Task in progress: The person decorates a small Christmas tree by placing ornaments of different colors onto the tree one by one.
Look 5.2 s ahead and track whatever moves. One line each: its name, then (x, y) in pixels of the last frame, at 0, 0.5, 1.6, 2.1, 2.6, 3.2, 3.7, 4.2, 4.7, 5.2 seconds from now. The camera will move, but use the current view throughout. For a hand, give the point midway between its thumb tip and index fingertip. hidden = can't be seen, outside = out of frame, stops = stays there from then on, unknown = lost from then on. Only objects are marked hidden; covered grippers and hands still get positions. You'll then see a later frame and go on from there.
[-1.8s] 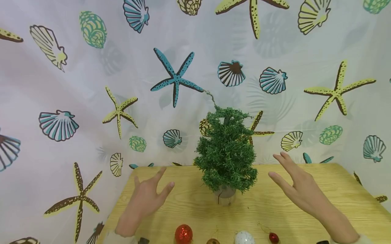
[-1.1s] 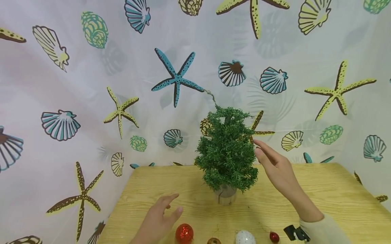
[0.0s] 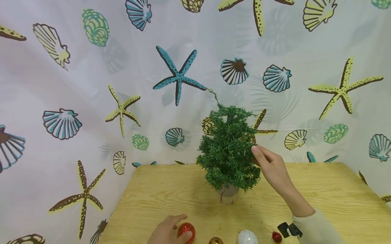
large red ball ornament: (186, 232) (186, 233) (186, 223) (187, 205) (191, 195) (193, 190) (195, 186) (196, 179) stops
left hand: (191, 217) (192, 223) (192, 216) (193, 199) (195, 190) (198, 186) (199, 181) (201, 175) stops
right hand: (252, 146) (252, 146) (252, 146) (252, 146) (253, 147) (253, 146) (254, 145) (252, 141) (240, 147) (217, 169)

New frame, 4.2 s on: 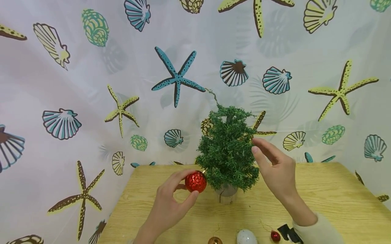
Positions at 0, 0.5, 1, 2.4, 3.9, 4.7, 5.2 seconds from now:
large red ball ornament: (195, 182) (196, 182) (199, 182) (203, 193) (211, 196) (214, 194) (213, 193)
left hand: (200, 178) (200, 179) (202, 178) (205, 189) (212, 179) (212, 173) (212, 168)
right hand: (251, 143) (239, 150) (216, 172) (214, 167) (211, 177) (216, 174) (217, 172)

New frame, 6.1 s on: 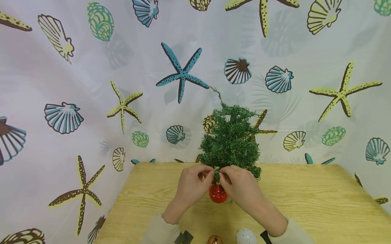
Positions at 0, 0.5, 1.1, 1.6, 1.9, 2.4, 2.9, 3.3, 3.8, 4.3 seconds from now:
left hand: (214, 170) (215, 172) (214, 170) (215, 170) (213, 172) (207, 176) (199, 190) (205, 203) (210, 217) (215, 227)
right hand: (220, 173) (219, 174) (219, 174) (226, 167) (236, 157) (250, 147) (254, 141) (253, 141) stops

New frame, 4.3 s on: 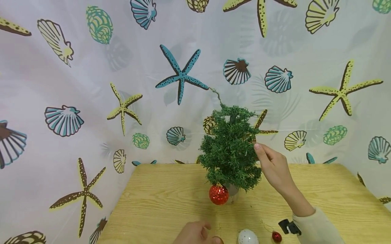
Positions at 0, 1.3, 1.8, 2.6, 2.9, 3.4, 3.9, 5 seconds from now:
gold ball ornament: (218, 241) (213, 239) (211, 237) (211, 233) (212, 227) (213, 214) (213, 197) (219, 189)
left hand: (216, 228) (215, 234) (214, 231) (214, 228) (216, 221) (219, 208) (216, 191) (220, 184)
right hand: (253, 144) (249, 150) (245, 149) (236, 153) (235, 152) (232, 154) (228, 156) (224, 173)

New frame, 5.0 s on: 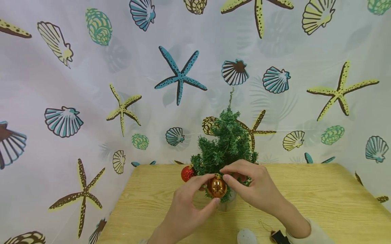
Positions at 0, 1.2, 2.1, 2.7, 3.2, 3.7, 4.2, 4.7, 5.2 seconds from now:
gold ball ornament: (217, 188) (220, 194) (218, 194) (216, 179) (217, 176) (217, 178) (219, 181) stops
left hand: (219, 184) (220, 189) (219, 176) (215, 161) (215, 158) (215, 159) (216, 163) stops
right hand: (223, 172) (221, 170) (219, 171) (223, 162) (224, 158) (223, 159) (222, 161) (223, 162) (238, 153)

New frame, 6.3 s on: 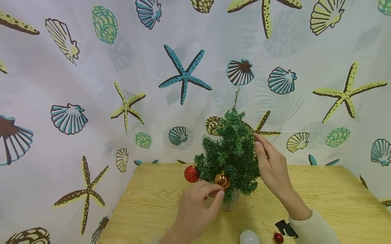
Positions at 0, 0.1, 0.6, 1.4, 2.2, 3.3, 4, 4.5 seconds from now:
white ball ornament: (249, 239) (249, 239) (249, 239) (249, 239) hidden (250, 239) (252, 240) (256, 240)
left hand: (224, 189) (229, 198) (238, 217) (244, 231) unknown
right hand: (253, 137) (252, 138) (251, 150) (251, 143) (251, 143) (250, 145) (242, 149) (239, 152)

